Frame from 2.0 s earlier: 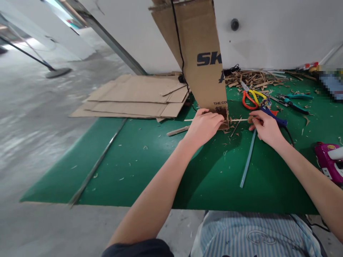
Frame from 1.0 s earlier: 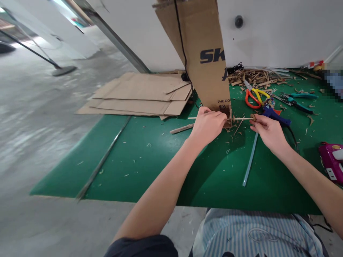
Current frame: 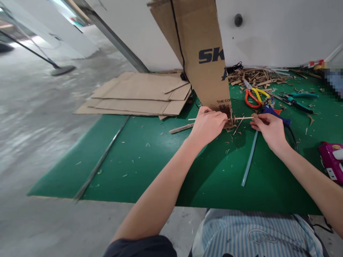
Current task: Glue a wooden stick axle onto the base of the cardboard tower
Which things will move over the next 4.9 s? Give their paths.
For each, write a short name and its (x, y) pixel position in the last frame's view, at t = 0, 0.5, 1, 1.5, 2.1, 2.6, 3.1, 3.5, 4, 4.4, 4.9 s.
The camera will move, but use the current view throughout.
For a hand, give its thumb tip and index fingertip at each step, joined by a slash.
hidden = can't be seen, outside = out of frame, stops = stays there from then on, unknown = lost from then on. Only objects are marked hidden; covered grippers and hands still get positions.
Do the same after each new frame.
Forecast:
tall cardboard tower: (203, 58) (204, 58) (204, 58) (205, 56) (207, 56) (205, 56) (208, 56) (213, 56) stops
small cardboard disc: (255, 116) (255, 117) (255, 116) (252, 117) (253, 118) (251, 117) (246, 118) (241, 119) stops
right hand: (252, 116)/(254, 118) (253, 120)/(252, 117) (253, 121)/(251, 116) (251, 125)/(249, 116) (251, 120)/(249, 117) (251, 127)/(248, 116) (246, 125)/(243, 116) (242, 131)/(239, 118) (242, 131)/(239, 119) (241, 128)/(238, 118) (240, 131)/(237, 118)

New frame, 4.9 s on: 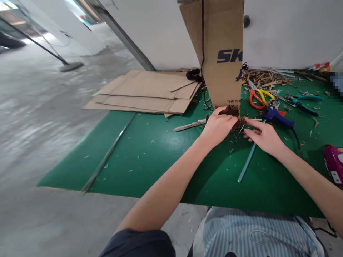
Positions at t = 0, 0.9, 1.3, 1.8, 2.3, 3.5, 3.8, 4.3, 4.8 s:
wooden stick axle: (248, 120) (247, 120) (247, 121) (247, 121) (247, 120) (241, 120) stops
right hand: (244, 131)/(242, 119) (252, 128)/(248, 119) (244, 124)/(241, 118) (245, 124)/(243, 123) (245, 125)/(242, 123) (244, 120)/(244, 116) (244, 122)/(245, 118) stops

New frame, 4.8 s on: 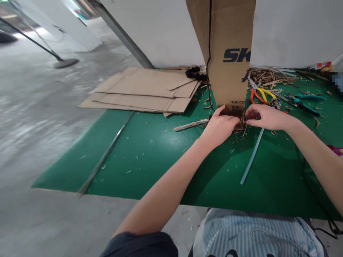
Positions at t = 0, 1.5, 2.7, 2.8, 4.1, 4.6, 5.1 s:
tall cardboard tower: (227, 58) (226, 58) (227, 59) (226, 58) (230, 58) (235, 58) (234, 59)
wooden stick axle: (243, 121) (250, 122) (249, 123) (250, 123) (246, 122) (253, 122) (253, 124)
left hand: (233, 122)/(235, 127) (236, 120)/(237, 124) (237, 120)/(237, 125) (237, 121)/(237, 125) (238, 121)/(236, 124) (242, 125)/(247, 117) (245, 126)/(250, 120)
right hand: (247, 124)/(246, 119) (256, 123)/(256, 125) (255, 123)/(256, 126) (255, 123)/(256, 126) (258, 123)/(257, 127) (261, 123)/(259, 126) (263, 123)/(261, 127)

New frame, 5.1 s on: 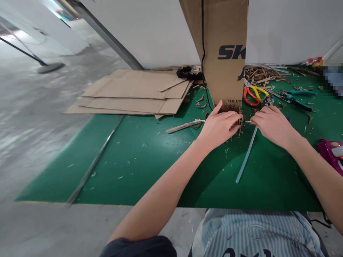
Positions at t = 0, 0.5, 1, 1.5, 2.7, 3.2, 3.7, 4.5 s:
tall cardboard tower: (222, 56) (224, 56) (223, 56) (222, 57) (222, 57) (211, 54) stops
wooden stick axle: (246, 122) (246, 122) (248, 121) (248, 121) (249, 122) (246, 116) stops
blue hot glue gun: (287, 120) (287, 120) (287, 120) (287, 120) (287, 120) (287, 120) (287, 120) (273, 104)
left hand: (238, 124)/(243, 118) (232, 123)/(237, 119) (236, 124)/(243, 118) (235, 123)/(242, 118) (239, 124)/(243, 120) (234, 121)/(237, 113) (229, 119)/(234, 116) (229, 115)/(231, 113)
right hand: (256, 121)/(255, 125) (253, 121)/(254, 125) (254, 119)/(255, 124) (253, 119)/(253, 124) (258, 119)/(258, 125) (257, 119)/(254, 116) (264, 142)/(265, 144) (286, 113)/(278, 108)

